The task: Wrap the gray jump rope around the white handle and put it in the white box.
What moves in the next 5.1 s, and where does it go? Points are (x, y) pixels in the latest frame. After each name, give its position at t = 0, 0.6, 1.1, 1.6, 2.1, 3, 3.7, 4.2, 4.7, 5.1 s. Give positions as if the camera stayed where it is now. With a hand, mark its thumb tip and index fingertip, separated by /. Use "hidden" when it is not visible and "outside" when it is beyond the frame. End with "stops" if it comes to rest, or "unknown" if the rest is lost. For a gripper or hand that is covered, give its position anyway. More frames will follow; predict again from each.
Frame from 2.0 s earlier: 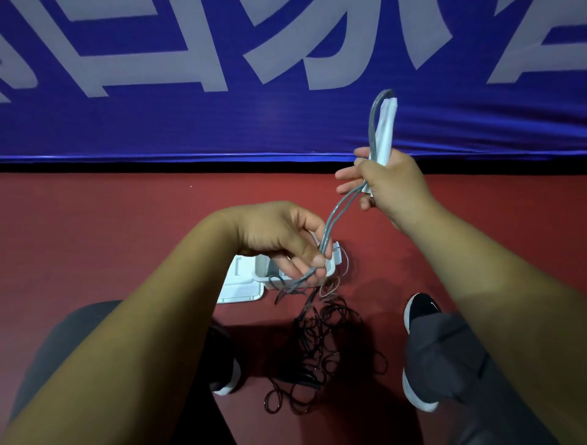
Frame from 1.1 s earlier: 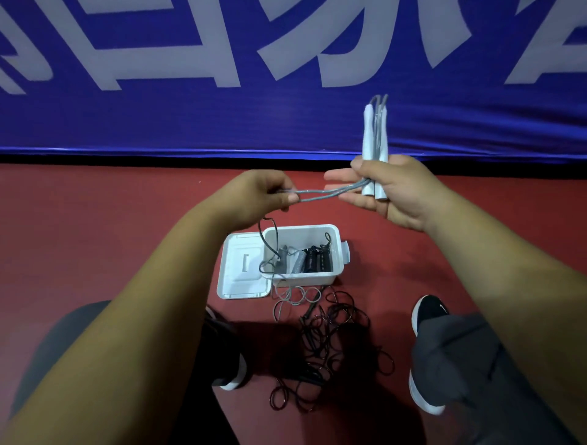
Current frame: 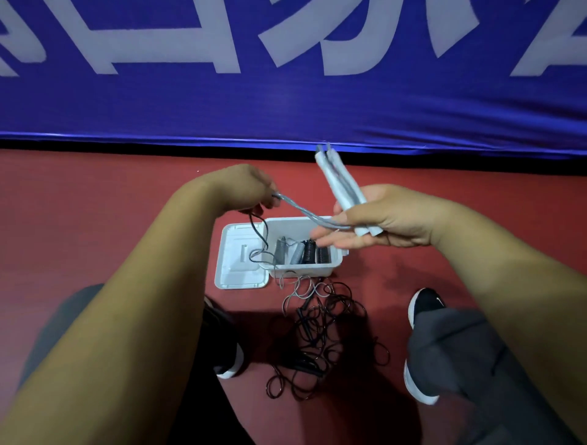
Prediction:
gray jump rope with white handles: (348, 193) (350, 185) (327, 250) (338, 225) (330, 192) (345, 179) (340, 174) (346, 164) (334, 188) (329, 227)
left hand: (266, 200)/(277, 207) (292, 177)/(297, 196) (322, 195)/(326, 211) (333, 197)/(326, 208) (328, 169)/(321, 204) (330, 159)/(326, 191) (324, 183)/(316, 206) (318, 207)/(330, 214) (309, 205)/(309, 219) (325, 194)/(332, 196)
right hand: (335, 225)/(330, 219) (340, 223)/(322, 209) (340, 288)/(317, 287) (343, 254)/(339, 252) (327, 220)/(324, 210) (340, 203)/(340, 198) (336, 200)/(337, 190) (337, 168)/(349, 176) (340, 211)/(352, 215) (343, 256)/(332, 246)

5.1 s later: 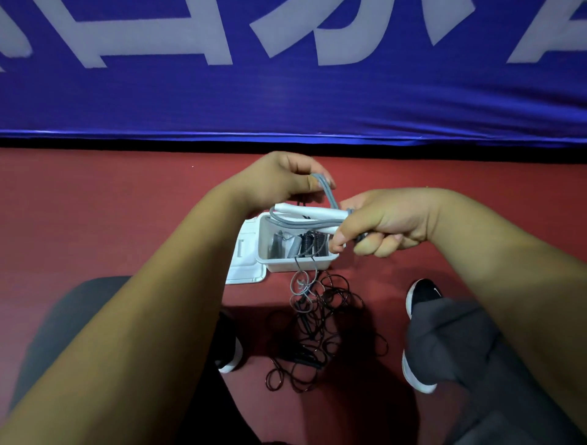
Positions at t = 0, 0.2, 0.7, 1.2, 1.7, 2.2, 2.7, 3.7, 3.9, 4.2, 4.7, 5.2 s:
gray jump rope with white handles: (324, 218) (326, 222) (333, 186) (344, 157) (344, 148) (337, 159) (321, 219) (336, 175) (340, 167) (341, 158) (334, 160) (316, 224)
left hand: (319, 185)/(327, 187) (322, 189)/(331, 186) (303, 203)/(298, 209) (308, 149)/(317, 163) (311, 205)/(303, 206) (307, 175)/(306, 184) (314, 179)/(320, 167) (313, 187)/(309, 201) (314, 185)/(324, 182) (314, 212)/(315, 209) (303, 200)/(298, 217) (308, 189)/(316, 188)
right hand: (338, 247)/(327, 238) (339, 248)/(332, 237) (332, 208)/(323, 201) (344, 139)/(324, 159) (342, 157)/(350, 162) (351, 185)/(333, 179) (344, 236)/(314, 232) (335, 153)/(324, 181) (340, 152)/(329, 174) (336, 146)/(338, 167) (331, 166)/(328, 170) (328, 248)/(322, 244)

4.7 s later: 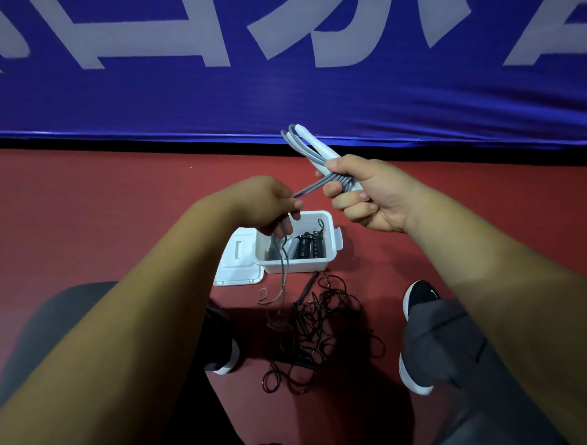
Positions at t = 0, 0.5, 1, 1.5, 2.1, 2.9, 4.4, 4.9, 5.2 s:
gray jump rope with white handles: (328, 163) (310, 226) (323, 216) (334, 185) (346, 160) (325, 179) (321, 190) (341, 173) (334, 178)
left hand: (298, 203)/(293, 219) (303, 192)/(310, 191) (312, 208)/(319, 203) (298, 197)/(299, 211) (315, 188)/(325, 200) (300, 212)/(303, 218) (273, 198)/(277, 206) (303, 193)/(309, 203) (302, 201)/(308, 213)
right hand: (325, 169)/(322, 173) (322, 250)/(315, 247) (327, 234)/(323, 227) (322, 170)/(322, 191) (342, 161)/(346, 170) (314, 182)/(313, 188) (313, 165)/(316, 191) (331, 157)/(334, 175) (326, 179)/(327, 181)

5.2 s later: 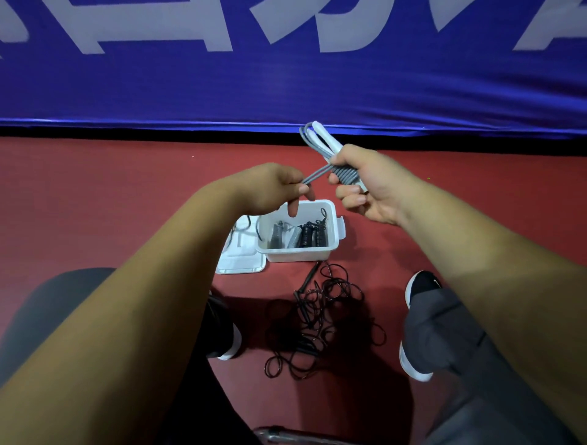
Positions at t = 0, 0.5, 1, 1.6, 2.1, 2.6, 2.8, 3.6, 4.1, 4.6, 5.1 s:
gray jump rope with white handles: (338, 162) (327, 173) (323, 230) (335, 211) (341, 185) (340, 180) (345, 177) (332, 243) (342, 196) (373, 168) (352, 170)
left hand: (306, 186)/(312, 199) (306, 197)/(306, 208) (305, 203)/(317, 202) (304, 205)/(311, 210) (310, 182)/(308, 190) (314, 200)/(313, 212) (318, 200)/(319, 216) (311, 203)/(319, 202) (311, 193)/(305, 200) (315, 183)/(308, 208) (303, 166)/(324, 187)
right hand: (331, 163)/(331, 166) (316, 162)/(315, 177) (315, 238)/(316, 243) (333, 212)/(331, 218) (333, 164)/(331, 189) (328, 163)/(327, 177) (335, 166)/(335, 177) (319, 239)/(322, 252) (330, 190)/(330, 196) (368, 149)/(366, 164) (342, 148)/(341, 163)

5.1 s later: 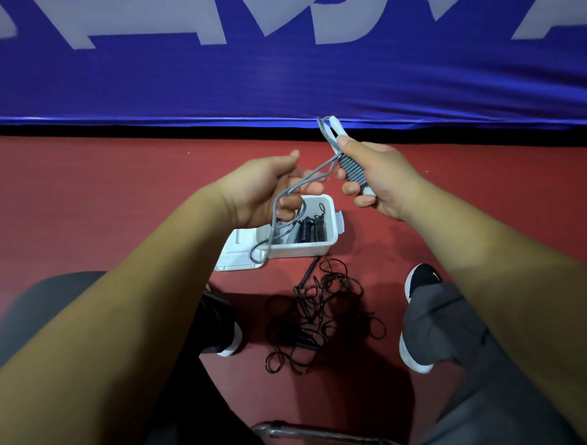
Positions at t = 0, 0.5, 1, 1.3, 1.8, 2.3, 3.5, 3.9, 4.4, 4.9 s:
gray jump rope with white handles: (350, 162) (351, 159) (352, 158) (352, 155) (343, 170) (333, 233) (349, 176) (351, 171) (342, 176) (339, 211)
left hand: (300, 159)/(322, 181) (300, 161)/(299, 181) (293, 159)/(285, 160) (301, 170)/(309, 168) (306, 188)/(308, 191) (308, 187)/(315, 189) (317, 174)/(313, 178) (316, 160)/(319, 182) (310, 191)/(310, 206) (288, 198)/(298, 207)
right hand: (340, 140)/(339, 156) (340, 135)/(338, 155) (342, 136)/(339, 155) (344, 131)/(340, 154) (332, 161)/(331, 180) (316, 234)/(315, 245) (341, 142)/(337, 174) (343, 146)/(334, 169) (333, 156)/(323, 183) (320, 198)/(323, 230)

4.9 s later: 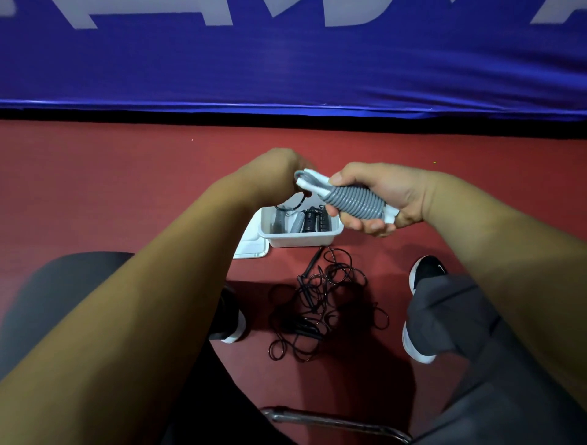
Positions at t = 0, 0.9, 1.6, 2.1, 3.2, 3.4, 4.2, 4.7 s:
gray jump rope with white handles: (349, 198) (356, 198) (362, 171) (361, 172) (368, 169) (368, 168) (351, 191) (351, 225)
left hand: (296, 184)/(307, 194) (317, 187)/(313, 177) (331, 157)/(318, 165) (310, 162)/(306, 169) (328, 161)/(324, 182) (328, 173)/(321, 189) (308, 190)/(309, 199) (319, 186)/(332, 185)
right hand: (331, 184)/(334, 217) (340, 175)/(341, 192) (356, 142)/(347, 166) (354, 149)/(345, 169) (363, 149)/(353, 166) (363, 146)/(352, 163) (330, 168)/(327, 199) (323, 212)/(329, 224)

